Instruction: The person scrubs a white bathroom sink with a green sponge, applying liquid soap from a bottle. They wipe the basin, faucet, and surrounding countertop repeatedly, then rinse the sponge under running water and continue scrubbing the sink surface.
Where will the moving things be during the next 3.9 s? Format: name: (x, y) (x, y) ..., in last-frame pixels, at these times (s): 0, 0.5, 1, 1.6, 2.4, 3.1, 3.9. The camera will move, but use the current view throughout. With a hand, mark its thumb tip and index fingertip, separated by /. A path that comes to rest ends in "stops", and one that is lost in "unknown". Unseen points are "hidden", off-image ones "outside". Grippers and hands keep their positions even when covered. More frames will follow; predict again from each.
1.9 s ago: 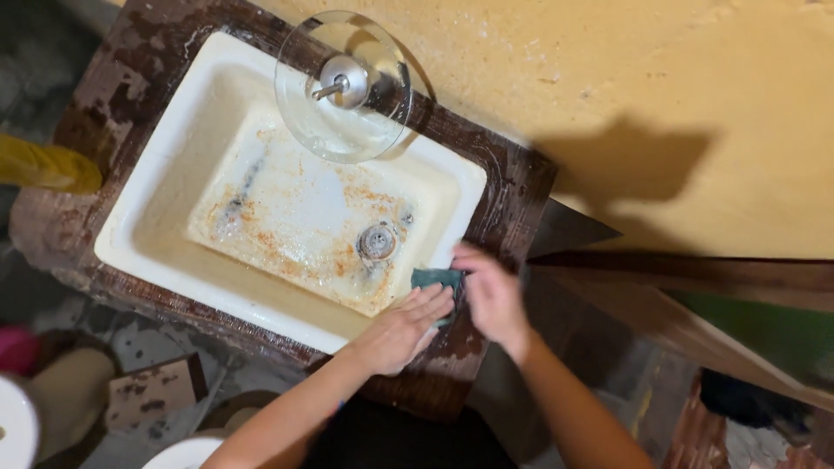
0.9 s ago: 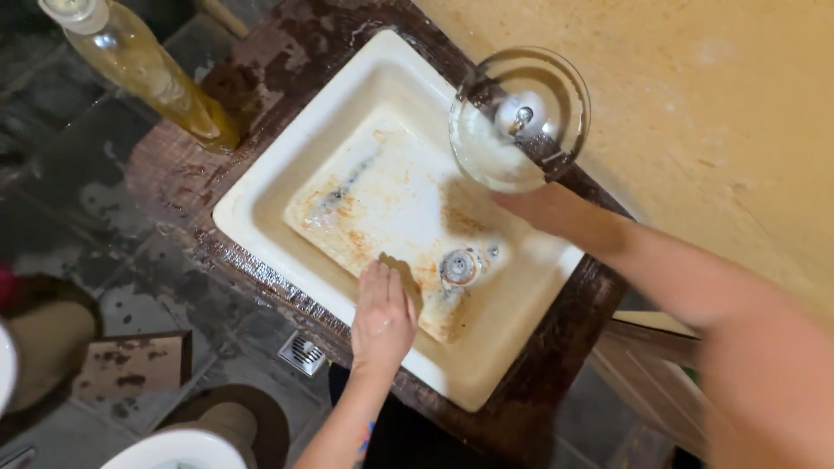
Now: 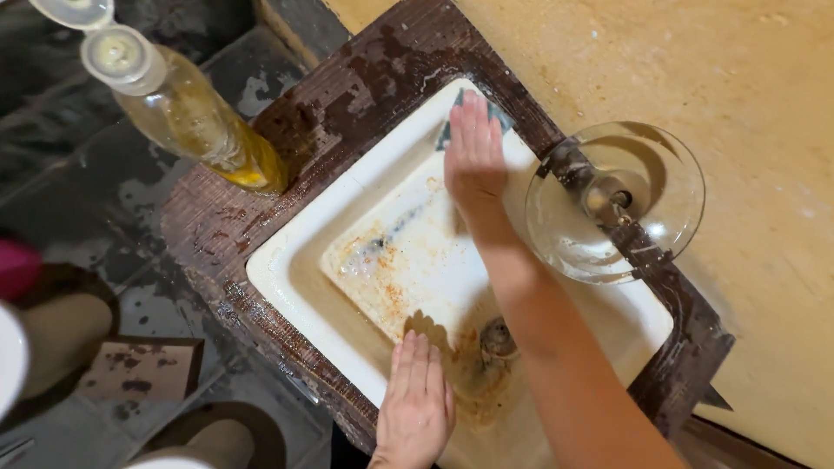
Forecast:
green sponge: (472, 125) (499, 166) (517, 207) (436, 182) (443, 151) (433, 125) (417, 156)
left hand: (447, 381)/(437, 348) (437, 379)/(439, 349) (440, 373)/(440, 352) (446, 379)/(434, 348) (446, 378)/(437, 347) (476, 398)/(436, 354) (472, 398)/(434, 356)
right hand: (466, 143)/(459, 110) (496, 180)/(488, 150) (565, 240)/(554, 208) (400, 202)/(429, 155) (392, 168)/(443, 125) (432, 118)/(419, 99) (431, 153)/(423, 135)

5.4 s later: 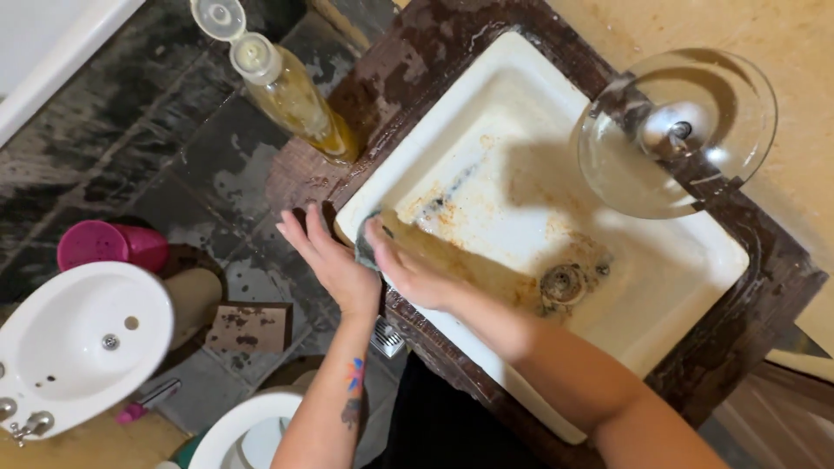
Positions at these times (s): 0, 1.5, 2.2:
green sponge: (370, 242) (560, 390) (589, 338)
left hand: (350, 229)/(309, 206) (327, 231)/(330, 197) (318, 234)/(324, 202)
right hand: (375, 241)/(366, 222) (537, 449)/(543, 380) (584, 343)/(585, 346)

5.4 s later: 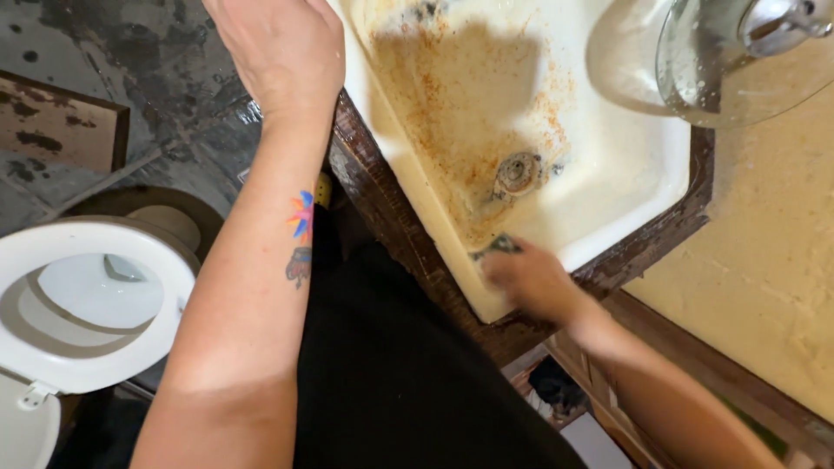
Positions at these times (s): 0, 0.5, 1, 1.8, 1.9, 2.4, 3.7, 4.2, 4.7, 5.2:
green sponge: (499, 254) (513, 235) (609, 144) (607, 174) (624, 181) (594, 50) outside (583, 48) outside outside
right hand: (517, 260)/(510, 264) (528, 247)/(519, 252) (619, 165)/(617, 156) (581, 222)/(595, 183) (590, 226)/(607, 185) (586, 101)/(584, 39) (589, 44)/outside (541, 73)/(562, 12) (521, 25)/outside (462, 41)/(461, 4)

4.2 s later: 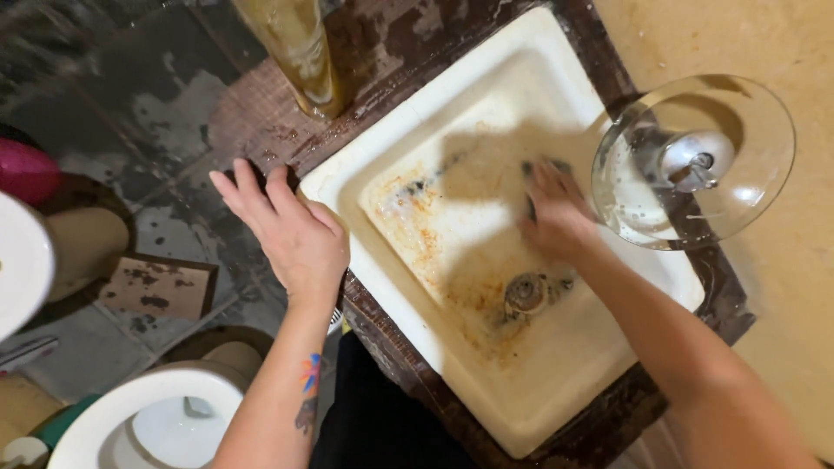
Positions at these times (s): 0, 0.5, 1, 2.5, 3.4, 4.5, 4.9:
green sponge: (546, 184) (521, 147) (477, 142) (547, 245) (556, 244) (542, 337) (526, 346)
left hand: (288, 202)/(284, 170) (296, 204)/(285, 167) (295, 201)/(287, 165) (531, 278)/(559, 245) (547, 278)/(561, 254) (525, 359)/(553, 346) (509, 339)/(539, 355)
right hand: (517, 206)/(521, 162) (491, 176)/(483, 147) (449, 193)/(443, 169) (688, 325)/(715, 297) (688, 326)/(710, 292) (681, 324)/(711, 294) (678, 324)/(710, 295)

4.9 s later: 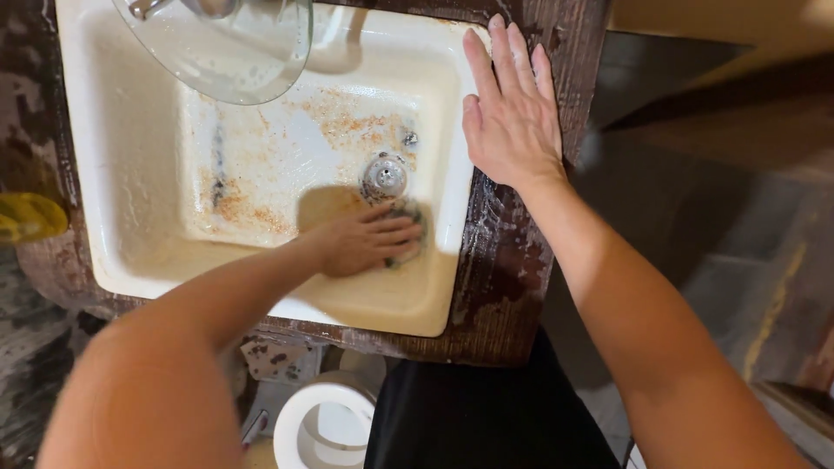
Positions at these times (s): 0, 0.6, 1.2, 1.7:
green sponge: (401, 232) (400, 244) (410, 208) (408, 215)
left hand: (382, 239)/(418, 230) (371, 255)/(417, 251) (408, 220)/(424, 184) (411, 231)/(423, 194)

